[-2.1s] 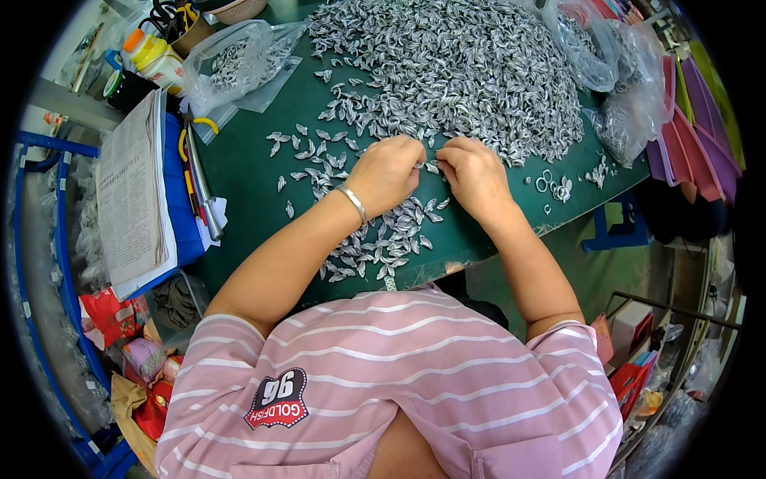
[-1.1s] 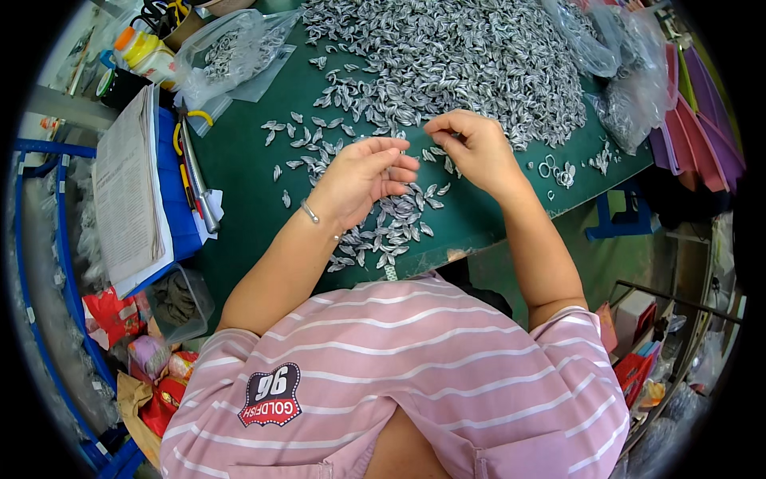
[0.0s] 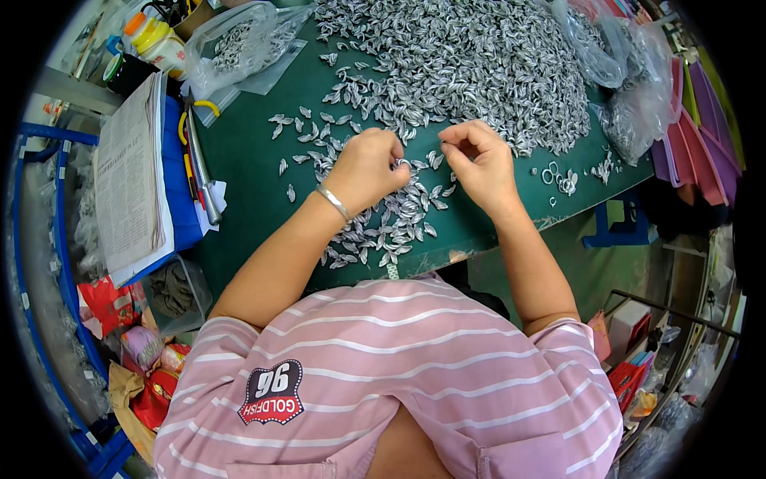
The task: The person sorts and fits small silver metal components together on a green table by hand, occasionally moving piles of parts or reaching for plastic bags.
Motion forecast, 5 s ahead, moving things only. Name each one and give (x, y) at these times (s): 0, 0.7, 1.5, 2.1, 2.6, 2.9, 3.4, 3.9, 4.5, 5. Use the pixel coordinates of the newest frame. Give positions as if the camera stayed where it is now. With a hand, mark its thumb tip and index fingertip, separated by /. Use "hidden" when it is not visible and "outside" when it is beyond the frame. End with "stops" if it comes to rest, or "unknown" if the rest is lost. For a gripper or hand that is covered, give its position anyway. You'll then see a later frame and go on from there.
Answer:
handful of silver leaf-shaped parts: hidden (341, 182) (332, 177) (332, 169) (330, 169) hidden hidden hidden hidden hidden
left hand: (402, 165)/(395, 156) (334, 156)/(351, 151) (325, 159)/(335, 148) (329, 151)/(334, 140) (328, 153)/(335, 142) (339, 127)/(343, 122) (361, 89)/(361, 84) (355, 87)/(346, 87) (362, 84)/(360, 83) (365, 83)/(363, 91)
right hand: (445, 146)/(443, 138) (430, 149)/(426, 141) (377, 111)/(367, 106) (382, 122)/(381, 116) (373, 86)/(375, 83) (376, 97)/(370, 94) (380, 85)/(382, 82) (393, 73)/(391, 71) (387, 132)/(392, 119) (405, 111)/(404, 116)

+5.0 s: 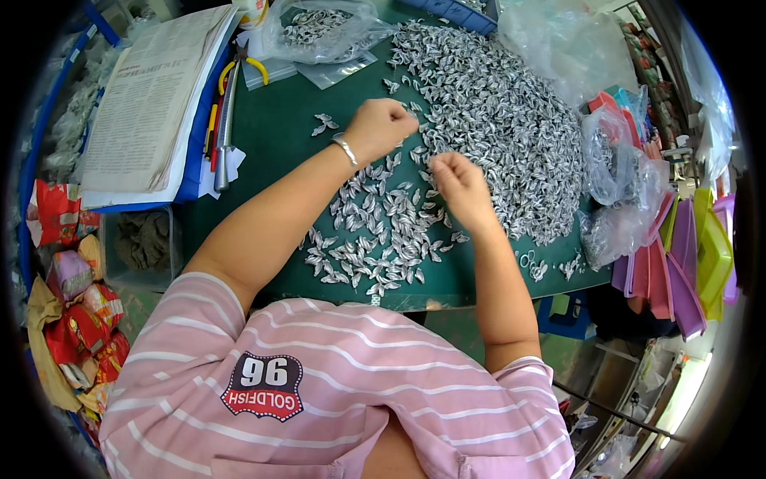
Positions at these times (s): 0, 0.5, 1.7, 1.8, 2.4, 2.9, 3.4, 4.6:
left hand: (412, 123)/(406, 129) (417, 149)/(409, 142) (326, 67)/(333, 63) (304, 11)/(308, 16) (392, 104)/(382, 100) (336, 34)/(330, 23) (385, 103)/(380, 95) (398, 100)/(395, 90)
right hand: (435, 163)/(431, 166) (432, 149)/(441, 149) (413, 181)/(414, 173) (412, 196)/(413, 189) (419, 207)/(420, 202) (401, 105)/(399, 101) (450, 70)/(445, 72) (436, 94)/(433, 91)

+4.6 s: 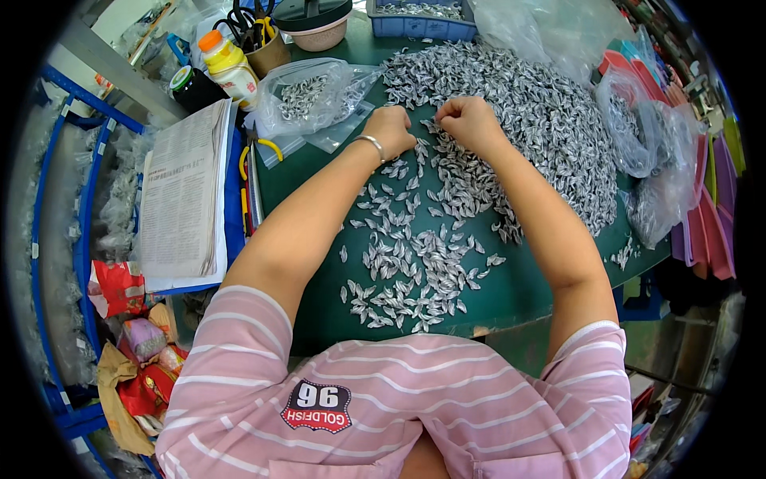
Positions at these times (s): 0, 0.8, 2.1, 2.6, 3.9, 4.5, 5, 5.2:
clear plastic bag of silver parts: (309, 96) (309, 96) (309, 95) (317, 82) (291, 123) hidden hidden hidden
left hand: (409, 137)/(404, 128) (363, 128)/(371, 132) (306, 108)/(294, 108) (316, 107)/(316, 109) (314, 135)/(317, 129) (401, 271)/(404, 261) (395, 315)/(402, 305) (381, 317)/(386, 309)
right hand: (441, 122)/(438, 119) (400, 139)/(392, 136) (409, 154)/(394, 145) (361, 108)/(355, 97) (475, 283)/(472, 276) (452, 286)/(447, 271) (436, 317)/(427, 309) (439, 319)/(433, 309)

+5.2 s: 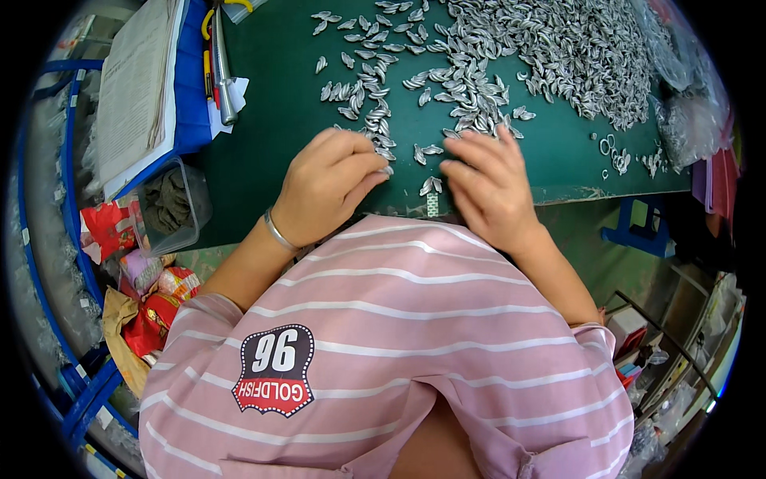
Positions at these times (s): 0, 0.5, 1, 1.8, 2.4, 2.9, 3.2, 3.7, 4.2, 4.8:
left hand: (377, 178)/(385, 165) (378, 200)/(380, 192) (372, 201)/(368, 193) (387, 202)/(387, 188) (367, 193)/(367, 182) (357, 182)/(356, 169) (350, 186)/(346, 171) (358, 187)/(359, 174) (369, 183)/(365, 173) (349, 156)/(344, 138)
right hand: (454, 184)/(446, 170) (429, 201)/(419, 189) (424, 196)/(417, 186) (430, 183)/(421, 164) (409, 184)/(391, 162) (403, 171)/(386, 155) (398, 171)/(374, 154) (400, 174)/(375, 158) (421, 127)/(397, 104) (405, 135)/(397, 123)

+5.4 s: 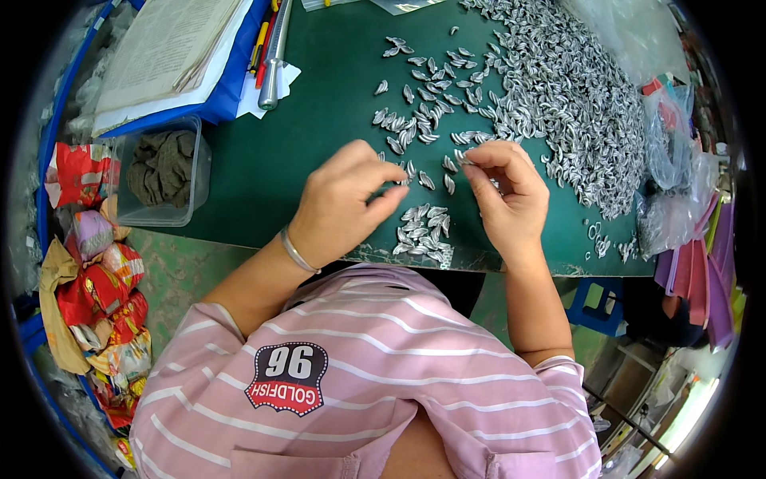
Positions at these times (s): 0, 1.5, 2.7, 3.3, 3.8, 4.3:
left hand: (395, 186)/(395, 175) (363, 133)/(365, 114) (390, 191)/(396, 181) (387, 138)/(392, 120) (380, 144)/(377, 136) (378, 146)/(375, 138)
right hand: (464, 169)/(466, 158) (427, 198)/(412, 184) (427, 184)/(420, 169) (431, 164)/(422, 148) (425, 148)/(413, 127) (422, 154)/(416, 133)

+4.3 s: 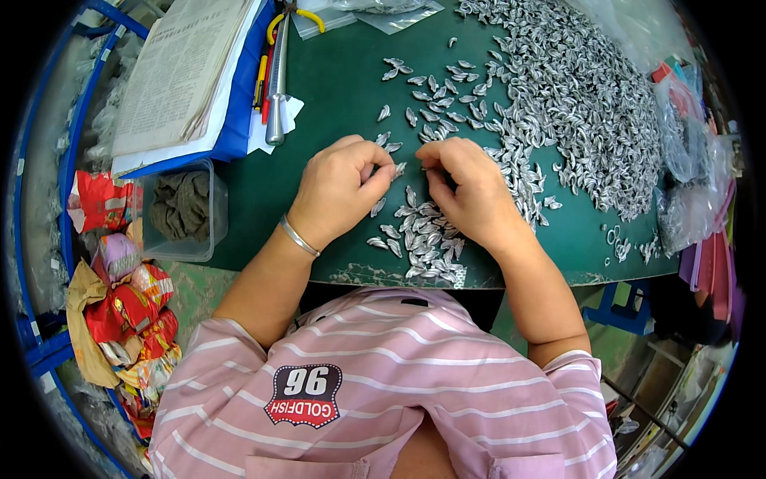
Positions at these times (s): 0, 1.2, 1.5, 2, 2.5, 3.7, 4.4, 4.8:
left hand: (388, 171)/(384, 164) (370, 168)/(383, 156) (378, 169)/(390, 152) (374, 166)/(380, 146) (361, 167)/(362, 117) (368, 98)/(378, 86) (438, 40)/(439, 30) (427, 67)/(430, 61)
right hand: (431, 176)/(422, 158) (453, 183)/(419, 160) (455, 158)/(449, 129) (437, 180)/(406, 160) (444, 167)/(405, 146) (491, 158)/(475, 135) (559, 243)/(554, 232) (552, 249)/(550, 237)

